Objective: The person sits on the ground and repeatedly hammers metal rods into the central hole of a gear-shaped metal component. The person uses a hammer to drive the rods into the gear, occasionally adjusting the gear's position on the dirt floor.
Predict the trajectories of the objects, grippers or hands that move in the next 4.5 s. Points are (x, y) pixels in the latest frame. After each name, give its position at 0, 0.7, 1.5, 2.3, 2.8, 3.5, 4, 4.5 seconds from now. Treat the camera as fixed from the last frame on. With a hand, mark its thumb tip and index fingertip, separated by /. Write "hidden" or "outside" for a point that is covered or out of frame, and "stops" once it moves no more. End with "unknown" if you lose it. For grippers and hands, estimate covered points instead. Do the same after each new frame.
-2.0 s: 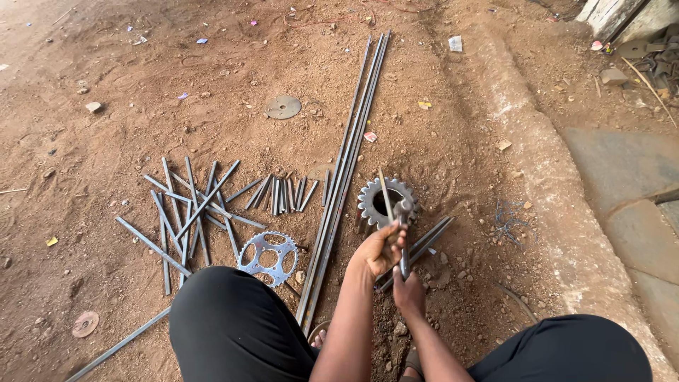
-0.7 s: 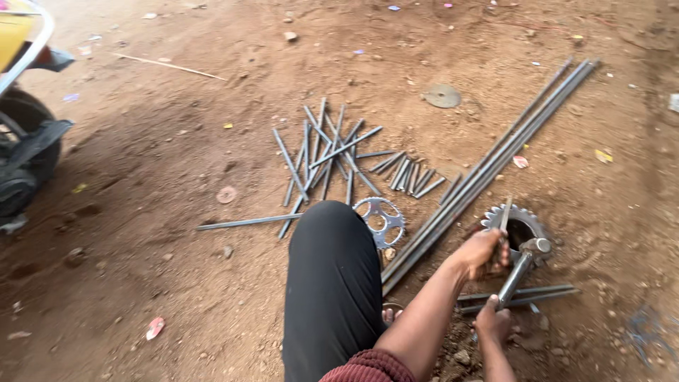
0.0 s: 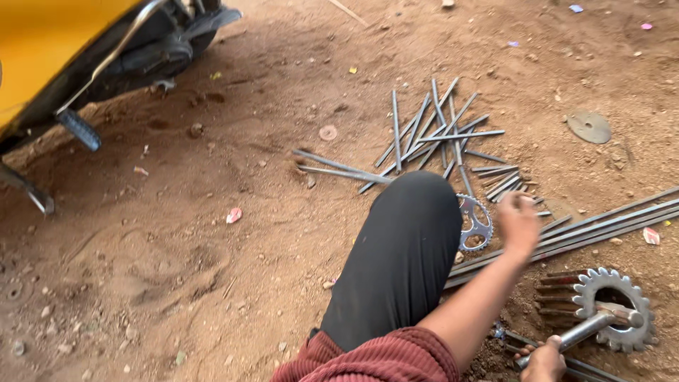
metal-handled hammer: (578, 333) (561, 347) (520, 345) (520, 345) (522, 350) hidden hidden (512, 356)
short steel rod: (568, 361) (568, 361) (569, 378) outside (582, 327) (646, 343) (614, 334) (586, 319)
left hand: (520, 195)/(522, 196) (632, 282)/(633, 284) (618, 307)/(624, 313) (658, 337)/(663, 348) (559, 358)/(559, 350) (677, 365)/outside (618, 378)/(623, 381) (563, 347)/(561, 359)
right hand: (560, 333)/(543, 341) (536, 356)/(533, 361) (548, 346)/(542, 347) (635, 378)/(628, 376) (536, 362)/(526, 354) (467, 347)/(474, 342) (492, 345)/(501, 345) (495, 354)/(498, 355)

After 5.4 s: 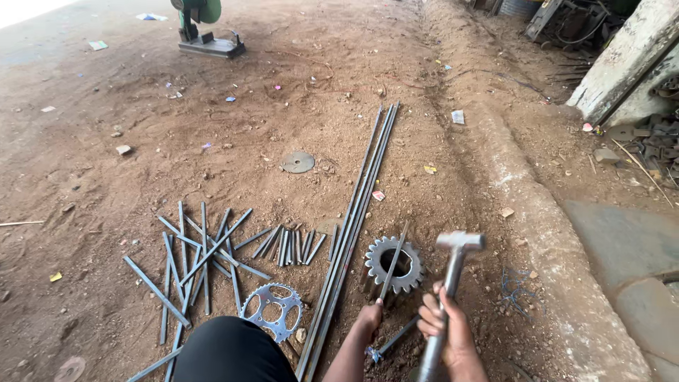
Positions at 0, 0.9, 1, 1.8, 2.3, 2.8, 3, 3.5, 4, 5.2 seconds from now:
metal-handled hammer: (447, 299) (412, 292) (423, 288) (462, 268) (409, 288) (413, 313) (410, 323) (418, 324) (495, 239) (429, 283)
short steel rod: (393, 265) (399, 254) (397, 255) (391, 264) (385, 272) (405, 275) (410, 269) (415, 273) (397, 262) (388, 280)
left hand: (381, 296)/(381, 320) (385, 292)/(381, 306) (384, 292)/(378, 304) (382, 302)/(378, 322) (376, 307)/(372, 324) (396, 275)/(412, 288) (406, 270)/(426, 280) (420, 285)/(429, 288) (387, 299)/(385, 315) (380, 309)/(376, 324)
right hand: (444, 295)/(438, 298) (400, 296)/(407, 309) (408, 288)/(413, 297) (440, 273)/(444, 286) (399, 308)/(410, 313) (405, 335)/(408, 336) (401, 335)/(406, 336) (406, 330)/(409, 338) (471, 272)/(481, 252) (422, 294)/(429, 296)

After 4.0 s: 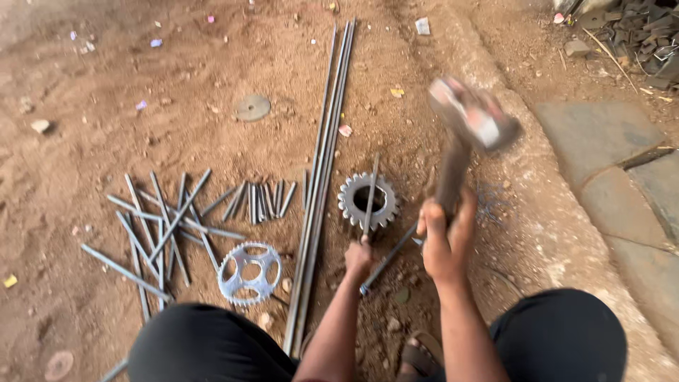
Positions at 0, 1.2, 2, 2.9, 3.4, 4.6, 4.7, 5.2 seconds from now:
metal-handled hammer: (454, 170) (401, 216) (409, 227) (393, 267) (422, 213) (379, 243) stops
short steel rod: (370, 199) (364, 219) (364, 214) (367, 203) (360, 217) (371, 217) (371, 215) (373, 211)
left hand: (365, 237)/(366, 252) (360, 248)/(358, 262) (366, 248)/(379, 254) (368, 212)/(382, 211) (367, 257)/(369, 272) (373, 230)/(386, 231) (371, 222)/(386, 222) (369, 212)/(381, 222)
right hand: (433, 208)/(444, 183) (396, 229)/(402, 229) (396, 246)/(403, 251) (384, 283)/(394, 280) (409, 231)/(406, 240) (376, 259)/(383, 267) (376, 261)/(384, 263) (374, 260)/(389, 257)

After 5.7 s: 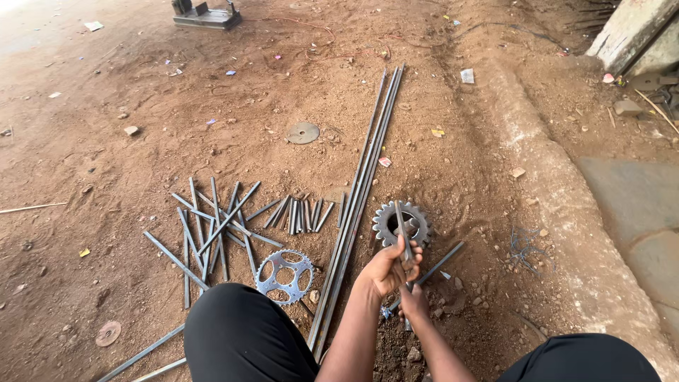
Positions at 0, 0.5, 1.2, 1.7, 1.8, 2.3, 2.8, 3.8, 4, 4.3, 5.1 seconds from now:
metal-handled hammer: (404, 270) (431, 252) (437, 234) (407, 248) (417, 238) (414, 247) (428, 262) (436, 249) (458, 213) (454, 228) (410, 259)
short steel rod: (403, 233) (397, 241) (397, 236) (394, 243) (396, 244) (396, 251) (409, 236) (402, 241) (398, 241) (398, 244) (380, 230)
left hand: (400, 237)/(413, 244) (394, 276)/(399, 288) (391, 266)/(388, 277) (391, 274)/(390, 285) (390, 276)/(388, 288) (390, 283)/(387, 295) (404, 243)/(422, 246) (406, 282)/(408, 286) (396, 282)/(396, 298) (392, 283)/(390, 302) (388, 257)/(388, 276)
right hand: (400, 280)/(405, 289) (425, 266)/(424, 271) (431, 262)/(430, 268) (411, 268)/(415, 281) (415, 265)/(414, 277) (416, 265)/(422, 273) (425, 287)/(428, 299) (432, 266)/(426, 287) (449, 241)/(439, 259) (435, 254)/(433, 241) (407, 275)/(405, 293)

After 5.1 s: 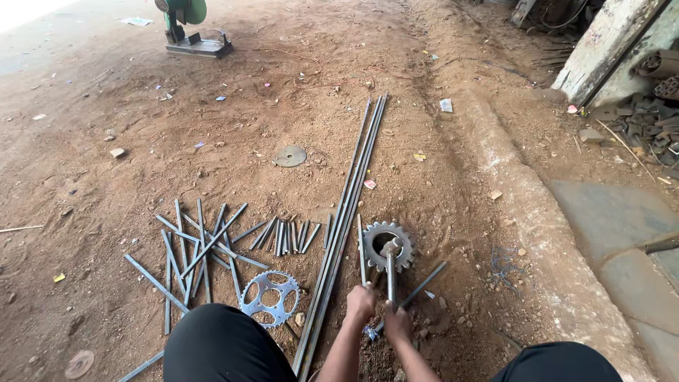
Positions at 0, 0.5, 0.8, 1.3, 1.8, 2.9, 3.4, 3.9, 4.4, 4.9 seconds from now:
metal-handled hammer: (392, 281) (389, 282) (388, 292) (389, 295) (389, 291) (430, 217) (398, 253) (394, 270) (404, 280) (389, 287)
short steel rod: (362, 253) (375, 260) (391, 259) (393, 255) (391, 252) (377, 252) (379, 264) (375, 262) (392, 258) (392, 250)
left hand: (370, 280)/(370, 299) (373, 295)/(371, 307) (390, 268)/(396, 276) (392, 258)/(397, 275) (392, 250)/(396, 267) (375, 289)/(376, 307) (373, 301)/(372, 315) (369, 303)/(368, 319) (391, 279)/(397, 283) (387, 253)/(396, 264)
right hand: (389, 297)/(387, 315) (388, 301)/(390, 317) (387, 305)/(389, 321) (388, 309)/(388, 325) (387, 308)/(389, 320) (419, 257)/(416, 260) (396, 292)/(394, 297) (392, 300)/(393, 309) (401, 312)/(402, 324) (388, 309)/(397, 316)

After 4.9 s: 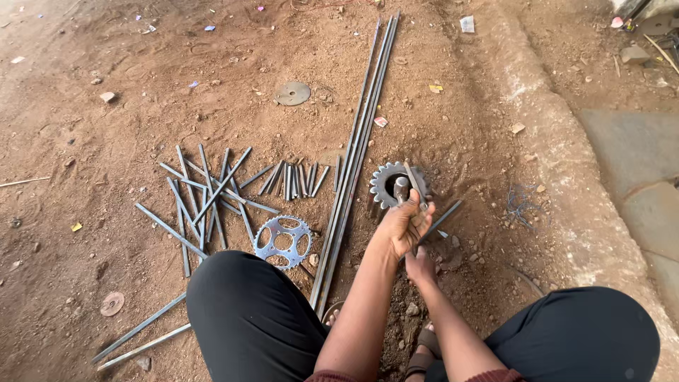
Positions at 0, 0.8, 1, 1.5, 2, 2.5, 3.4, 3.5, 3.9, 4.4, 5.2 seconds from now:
metal-handled hammer: (407, 223) (419, 228) (452, 187) (429, 192) (440, 218) (430, 254) (428, 255) (426, 255) (471, 183) (415, 187) (419, 187)
short steel rod: (416, 187) (414, 192) (404, 199) (401, 196) (402, 198) (409, 186) (404, 193) (399, 198) (391, 205) stops
left hand: (411, 189)/(419, 200) (414, 192)/(421, 201) (404, 235)/(406, 232) (396, 234)/(394, 249) (396, 210)/(410, 216) (407, 196)/(422, 196) (404, 198)/(413, 204) (405, 214)/(410, 218) (390, 241)/(395, 260) (385, 250)/(381, 265) (387, 242)/(384, 257)
right hand: (407, 244)/(415, 250) (417, 240)/(409, 255) (447, 213)/(433, 225) (426, 222)/(425, 229) (434, 242)/(427, 257) (420, 266)/(420, 272) (416, 265)/(415, 274) (417, 257)/(418, 269) (454, 203)/(449, 213) (416, 216)/(418, 224) (414, 219)/(415, 227)

